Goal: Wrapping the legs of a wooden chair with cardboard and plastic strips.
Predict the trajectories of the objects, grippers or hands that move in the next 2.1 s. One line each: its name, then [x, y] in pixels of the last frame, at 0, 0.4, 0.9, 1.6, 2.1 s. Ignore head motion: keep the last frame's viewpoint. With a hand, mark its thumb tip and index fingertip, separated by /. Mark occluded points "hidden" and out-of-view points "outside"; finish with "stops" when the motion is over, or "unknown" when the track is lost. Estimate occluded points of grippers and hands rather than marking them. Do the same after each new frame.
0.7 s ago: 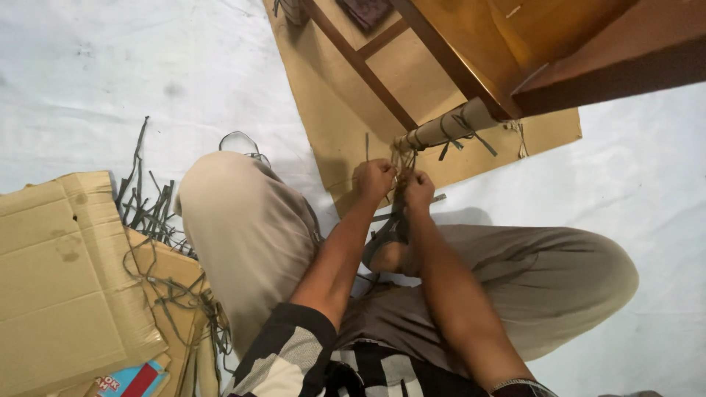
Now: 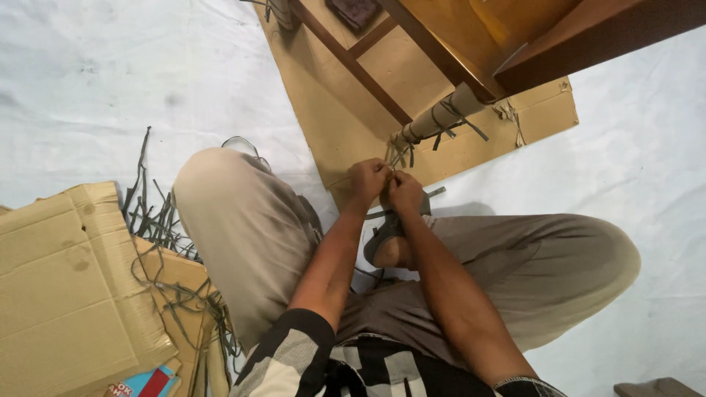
dark plastic tying strip: [392, 169] [395, 170] [399, 171] [403, 161] [404, 156]
left hand: [387, 168]/[388, 169] [394, 170]/[393, 167] [392, 173]/[391, 168] [386, 144]/[390, 139] [400, 152]/[401, 148]
right hand: [392, 180]/[391, 178] [392, 183]/[390, 182] [405, 165]/[406, 168] [413, 171]/[414, 176] [422, 148]/[427, 159]

